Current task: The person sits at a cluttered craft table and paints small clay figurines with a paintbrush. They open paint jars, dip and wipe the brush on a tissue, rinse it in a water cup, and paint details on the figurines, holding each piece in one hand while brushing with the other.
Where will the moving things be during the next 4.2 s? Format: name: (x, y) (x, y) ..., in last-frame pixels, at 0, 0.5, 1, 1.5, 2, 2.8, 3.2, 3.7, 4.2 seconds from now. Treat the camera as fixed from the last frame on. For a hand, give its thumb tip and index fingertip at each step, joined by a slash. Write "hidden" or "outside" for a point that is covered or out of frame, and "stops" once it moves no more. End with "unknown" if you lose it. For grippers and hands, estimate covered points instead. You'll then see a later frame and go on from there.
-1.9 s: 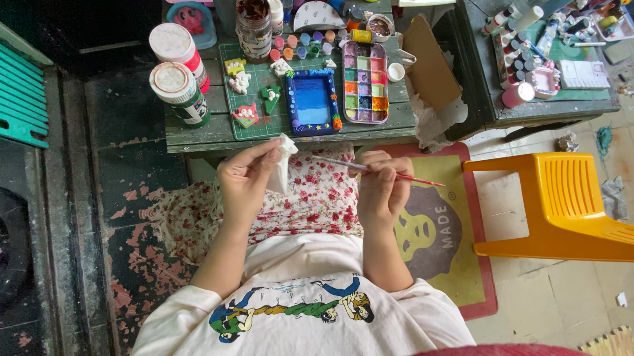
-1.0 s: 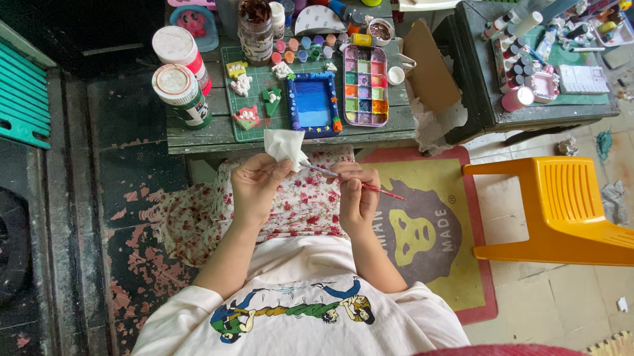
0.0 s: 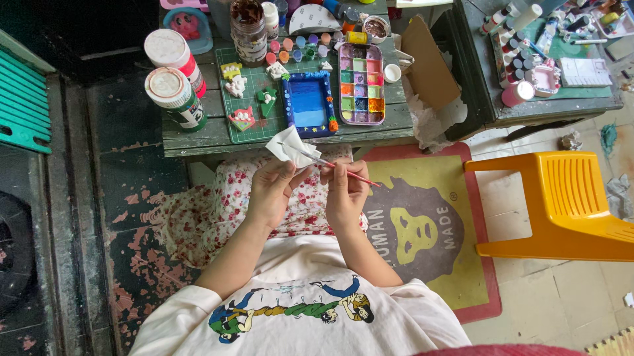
red-handled paintbrush: (335, 166) (331, 173) (355, 160) (394, 158) (407, 146) (391, 128) (382, 138) (375, 143) (360, 170)
white tissue: (291, 148) (287, 154) (233, 135) (312, 11) (305, 5) stops
left hand: (289, 164)/(297, 159) (289, 162)/(289, 149) (247, 138)/(244, 132) (301, 19)/(308, 6) (299, 67)/(304, 61) (302, 62)/(308, 47) (314, 114)/(327, 106) (303, 123)/(314, 109) (306, 160)/(302, 144)
right hand: (340, 168)/(341, 171) (335, 174)/(336, 176) (366, 162)/(363, 167) (406, 161)/(403, 165) (418, 148)/(414, 153) (405, 130)/(399, 132) (393, 139)/(391, 139) (388, 144)/(386, 143) (339, 163)/(338, 158)

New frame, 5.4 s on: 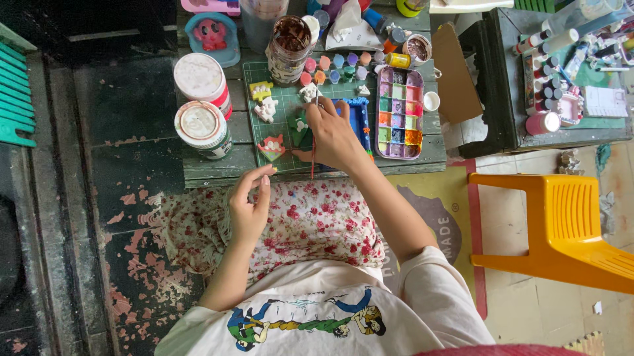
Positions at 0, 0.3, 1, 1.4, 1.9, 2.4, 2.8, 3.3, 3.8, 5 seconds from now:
red-handled paintbrush: (314, 138) (312, 137) (341, 167) (346, 179) (401, 94) (335, 55) (328, 52) (334, 52) (341, 45) (321, 29)
green clay figurine: (299, 129) (298, 128) (303, 149) (307, 161) (280, 147) (274, 149) stops
left hand: (266, 177)/(269, 166) (268, 177)/(271, 165) (272, 155)/(292, 134) (282, 154)/(312, 131) (262, 138)/(287, 118) (259, 142)/(283, 122) stops
right hand: (297, 155)/(307, 115) (296, 152)/(306, 115) (296, 180)/(342, 132) (296, 195)/(347, 155) (378, 74)/(375, 80) (323, 53)/(320, 43) (316, 50)/(314, 39) (322, 48)/(321, 39) (334, 44)/(331, 39) (309, 34)/(310, 35)

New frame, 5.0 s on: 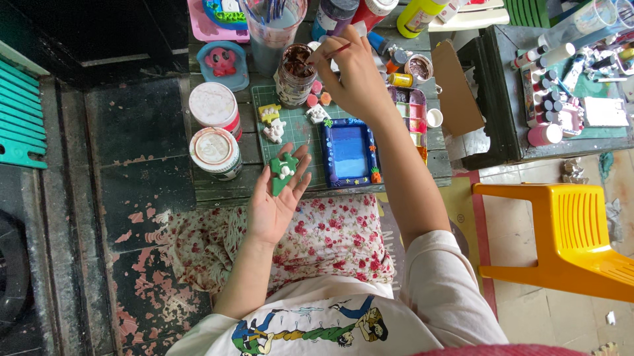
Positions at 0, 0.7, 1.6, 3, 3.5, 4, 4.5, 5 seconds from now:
red-handled paintbrush: (328, 55) (316, 46) (371, 58) (458, 181) (435, 151) (425, 128) (424, 121) (423, 129)
green clay figurine: (282, 172) (283, 172) (289, 174) (287, 165) (291, 164) stops
left hand: (268, 166)/(290, 146) (268, 165)/(290, 144) (272, 165)/(295, 147) (295, 169)/(288, 147) (298, 167)/(290, 145) (324, 173)/(318, 147) (384, 206)/(386, 182) (392, 213)/(395, 187)
right hand: (317, 61)/(318, 62) (308, 52)/(314, 49) (390, 51)/(389, 55) (478, 199)/(472, 195) (448, 169)/(444, 163) (432, 136)/(432, 131) (430, 127)/(429, 123) (432, 143)/(429, 132)

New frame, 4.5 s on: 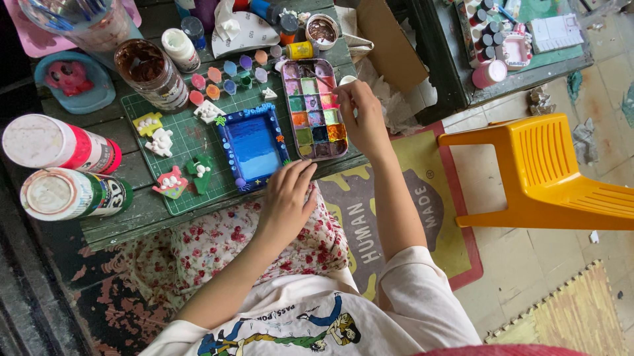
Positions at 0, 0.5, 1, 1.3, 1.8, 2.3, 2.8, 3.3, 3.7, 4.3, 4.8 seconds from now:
red-handled paintbrush: (333, 89) (336, 97) (344, 102) (351, 100) (353, 98) (357, 99) (350, 107) (347, 108) (351, 107) (347, 108) (355, 99)
multicolor paint palette tin: (314, 109) (314, 109) (318, 127) (320, 129) stops
left hand: (315, 190)/(311, 164) (329, 195)/(324, 167) (327, 208)/(322, 181) stops
right hand: (341, 94)/(338, 90) (350, 110)/(343, 100) (360, 113)/(358, 107) (375, 115)/(364, 106) (370, 100)/(371, 110) (371, 103)/(378, 101) (368, 118)/(367, 113) (362, 125)/(359, 118) (367, 111)/(372, 124) (368, 125)/(367, 121) (366, 99)/(374, 102)

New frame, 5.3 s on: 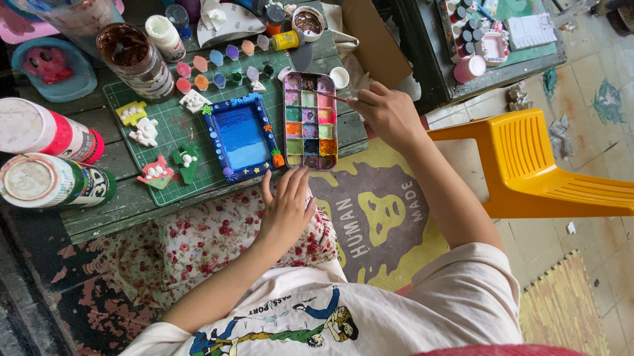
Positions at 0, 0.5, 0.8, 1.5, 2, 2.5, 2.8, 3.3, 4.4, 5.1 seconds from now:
red-handled paintbrush: (339, 98) (344, 94) (347, 91) outside outside outside outside outside outside outside
white tissue: (213, 14) (213, 14) (213, 14) (213, 14) (213, 14) (213, 14) (213, 14) (213, 14) (213, 14) outside
left hand: (315, 200)/(305, 172) (315, 199)/(305, 171) (314, 200)/(304, 172) (269, 147)/(262, 116) outside outside outside outside outside (222, 2)/(213, 3)
right hand: (363, 122)/(352, 104) (373, 106)/(364, 99) (366, 88)/(372, 94) outside outside outside outside outside outside outside

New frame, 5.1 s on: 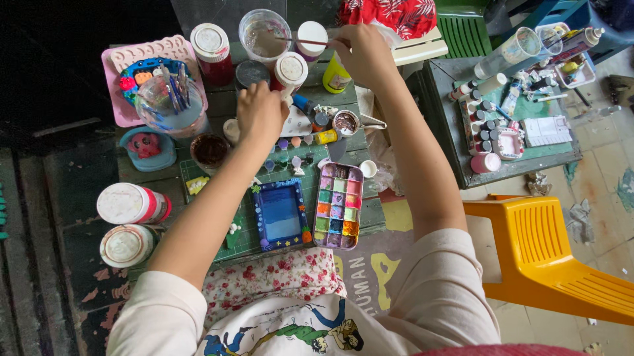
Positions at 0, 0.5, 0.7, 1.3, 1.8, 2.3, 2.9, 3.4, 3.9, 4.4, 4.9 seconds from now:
red-handled paintbrush: (312, 43) (301, 147) (312, 178) (307, 234) (286, 265) (286, 282) (288, 282) (283, 293) (269, 305) (309, 305) (331, 279)
white tissue: (286, 97) (278, 140) (297, 173) (290, 238) (263, 263) (265, 272) (251, 291) (257, 303) (221, 292) (188, 308) (246, 282)
left hand: (282, 104)/(274, 103) (278, 151)/(286, 138) (290, 182)/(299, 170) (293, 249)/(292, 220) (262, 255)/(264, 238) (263, 256)/(268, 241) (249, 270)/(257, 253) (260, 284)/(267, 267) (217, 270)/(217, 255) (195, 285)/(210, 269) (246, 268)/(255, 254)
right hand: (335, 43)/(335, 43) (319, 184)/(309, 173) (325, 213)/(319, 197) (319, 264)/(312, 247) (308, 299)/(298, 284) (312, 321)/(307, 306) (318, 324)/(301, 314) (310, 324)/(289, 321) (304, 331)/(287, 334) (333, 334)/(325, 349) (343, 310)/(341, 322)

